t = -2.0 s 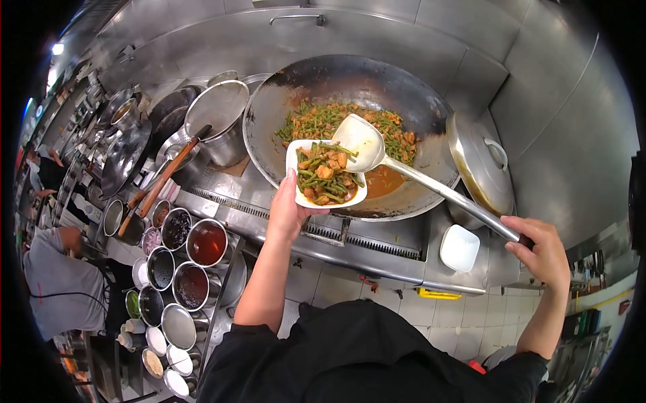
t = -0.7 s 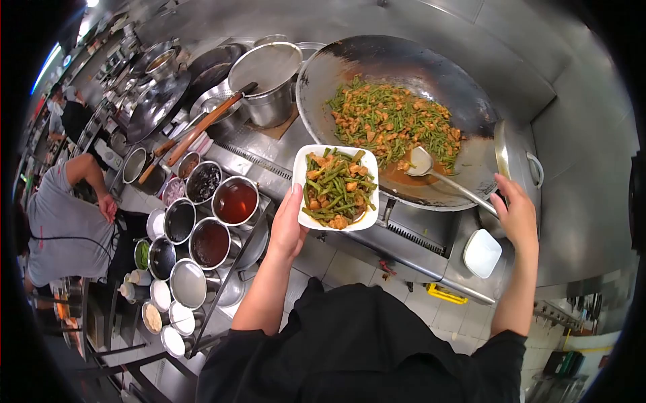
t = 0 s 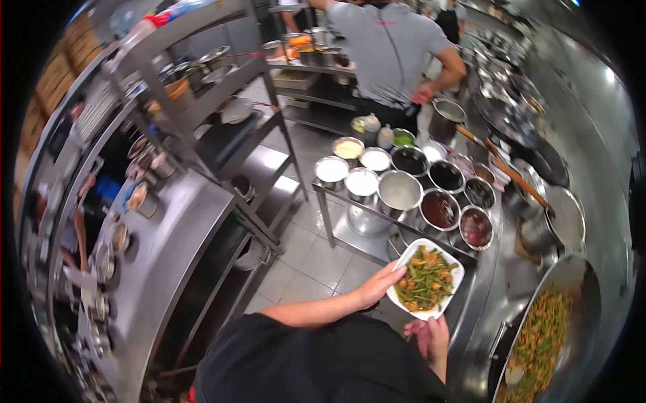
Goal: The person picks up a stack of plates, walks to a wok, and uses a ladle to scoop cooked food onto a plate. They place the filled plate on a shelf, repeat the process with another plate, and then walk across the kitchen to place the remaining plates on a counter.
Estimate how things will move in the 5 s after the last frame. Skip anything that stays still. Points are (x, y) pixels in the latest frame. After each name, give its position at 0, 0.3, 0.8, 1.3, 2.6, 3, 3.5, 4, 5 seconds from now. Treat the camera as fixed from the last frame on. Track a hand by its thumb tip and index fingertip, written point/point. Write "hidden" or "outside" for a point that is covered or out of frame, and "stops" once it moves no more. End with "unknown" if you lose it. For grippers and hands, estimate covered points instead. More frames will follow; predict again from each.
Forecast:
white square dish: (425, 279) (360, 271) (287, 203) (270, 132) (266, 57) (258, 54) (254, 48) hidden hidden
left hand: (403, 265)/(414, 259) (331, 265)/(343, 256) (244, 204)/(258, 200) (185, 190)/(189, 190) (204, 190)/(197, 188) (204, 189)/(197, 188) (204, 189)/(198, 189) (210, 193)/(204, 189) (339, 286)/(338, 291)
right hand: (432, 315)/(427, 302) (379, 299)/(373, 289) (307, 230)/(304, 220) (286, 151)/(283, 148) (273, 59)/(270, 60) (262, 52)/(259, 57) (262, 46)/(262, 54) (288, 59)/(289, 60) outside

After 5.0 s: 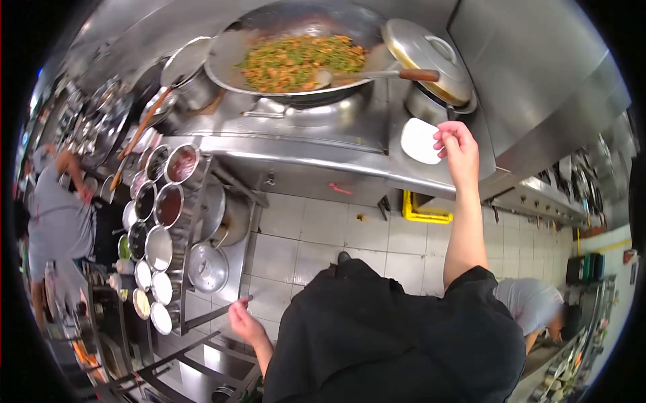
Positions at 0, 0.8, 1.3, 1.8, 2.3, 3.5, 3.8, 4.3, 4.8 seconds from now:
white square dish: (421, 140) (413, 141) (302, 162) (223, 161) (201, 143) (189, 112) (196, 101) (220, 71) (257, 56)
long metal ladle with wooden handle: (376, 75) (376, 75) (376, 75) (364, 63) (377, 36) (336, 63) (336, 62) (346, 63) (362, 52)
left hand: (236, 300)/(245, 299) (286, 175)/(293, 180) (279, 159)/(284, 155) (212, 163)/(216, 158) (196, 144)/(196, 143) (179, 114)/(182, 111) (185, 103)/(189, 100) (193, 66)/(206, 66) (236, 43)/(243, 50)
right hand: (442, 131)/(438, 125) (435, 139)/(439, 142) (387, 114)/(385, 120) (404, 64)/(394, 57) (430, 45)/(416, 31) (368, 73)/(366, 68) (366, 69)/(367, 70) (390, 85)/(389, 77) (413, 83)/(410, 73)

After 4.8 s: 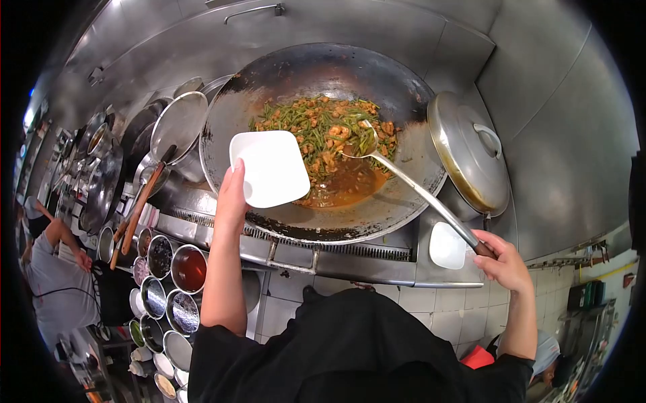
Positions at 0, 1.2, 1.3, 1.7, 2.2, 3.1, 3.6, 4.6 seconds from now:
white square dish: (270, 168) (285, 171) (291, 170) (286, 161) (244, 171) (242, 183) (248, 183) (237, 188)
long metal ladle with wooden handle: (419, 189) (395, 186) (393, 195) (421, 167) (408, 146) (404, 179) (403, 181) (408, 177)
left hand: (239, 159)/(250, 158) (250, 161)/(266, 162) (254, 158)/(275, 159) (246, 156)/(271, 152) (206, 177)/(228, 165) (204, 190)/(223, 179) (209, 190)/(228, 177) (200, 197)/(217, 184)
right hand: (476, 259)/(472, 232) (478, 263)/(473, 232) (478, 264)/(471, 235) (493, 260)/(496, 225) (460, 196)/(453, 174) (463, 218)/(451, 196) (450, 217)/(443, 193) (463, 211)/(452, 188)

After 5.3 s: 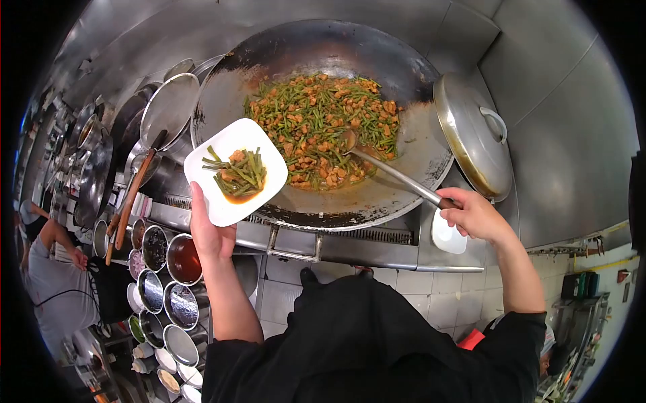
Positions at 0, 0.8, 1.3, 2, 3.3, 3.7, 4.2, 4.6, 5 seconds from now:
white square dish: (235, 171) (237, 166) (281, 153) (266, 149) (227, 173) (258, 159) (291, 151) stops
long metal ladle with wooden handle: (396, 173) (410, 171) (407, 175) (460, 161) (408, 183) (426, 170) (416, 184) (428, 161) (423, 171)
left hand: (191, 184)/(212, 168) (194, 176)/(214, 162) (236, 147)/(260, 140) (219, 157)/(246, 144) (186, 187)/(208, 171) (214, 165)/(237, 155) (245, 144)/(273, 138) (242, 148)/(273, 141) (240, 149)/(273, 140)
right hand: (446, 213)/(439, 197) (468, 235)/(462, 210) (496, 251)/(493, 219) (520, 250)/(525, 215) (471, 234)/(462, 214) (493, 247)/(486, 219) (502, 266)/(497, 231) (508, 258)/(512, 224) (508, 261)/(511, 229)

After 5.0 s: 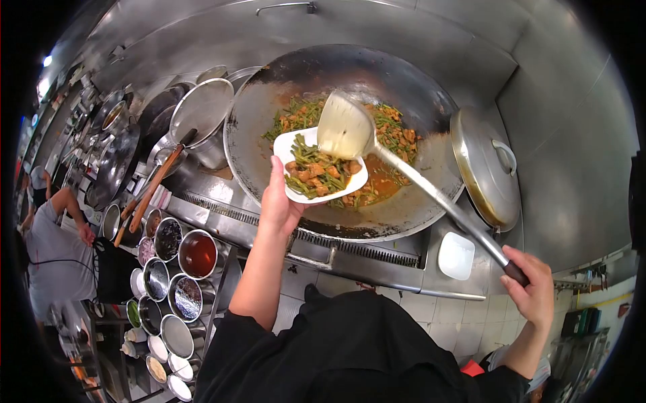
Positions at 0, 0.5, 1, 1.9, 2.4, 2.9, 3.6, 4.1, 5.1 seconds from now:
white square dish: (320, 166) (287, 162) (276, 168) (317, 167) (329, 172) (316, 164) (291, 165) (289, 166) (322, 167)
long metal ladle with wooden handle: (434, 192) (450, 199) (421, 200) (449, 185) (432, 202) (474, 178) (439, 198) (424, 198) (435, 201)
left hand: (274, 156)/(304, 152) (239, 163)/(265, 151) (230, 171)/(254, 160) (271, 160)/(297, 154) (286, 161)/(311, 152) (273, 161)/(298, 152) (249, 167)/(273, 155) (247, 168)/(271, 156) (280, 160)/(305, 152)
right hand: (505, 278)/(509, 247) (500, 247)/(496, 224) (463, 237)/(458, 222) (513, 271)/(510, 240) (509, 285)/(511, 256) (527, 272)/(534, 242) (488, 240)/(485, 218) (474, 242)/(469, 228) (508, 285)/(511, 252)

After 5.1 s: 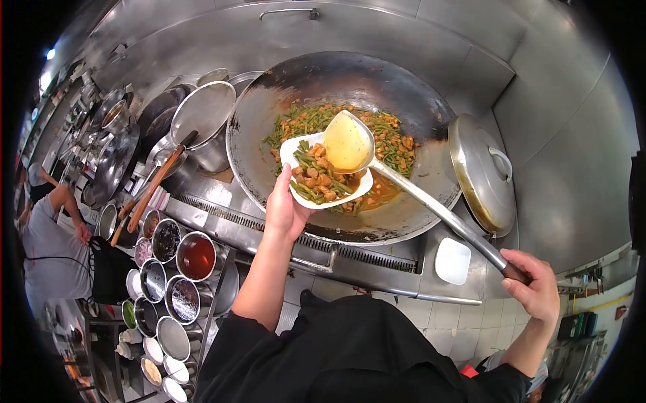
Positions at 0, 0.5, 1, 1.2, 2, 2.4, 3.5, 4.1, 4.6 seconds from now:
white square dish: (326, 171) (318, 168) (283, 182) (264, 193) (275, 376) outside outside outside outside
long metal ladle with wooden handle: (434, 206) (461, 189) (419, 204) (409, 200) (420, 276) (420, 276) hidden hidden hidden
left hand: (285, 163)/(309, 156) (275, 165)/(298, 157) (241, 183)/(264, 170) (222, 193)/(245, 180) (257, 390)/(260, 369) outside outside outside outside
right hand: (506, 284)/(507, 253) (514, 282)/(516, 256) (462, 237)/(458, 223) (455, 230)/(455, 212) (304, 354)/(291, 348) outside outside outside outside

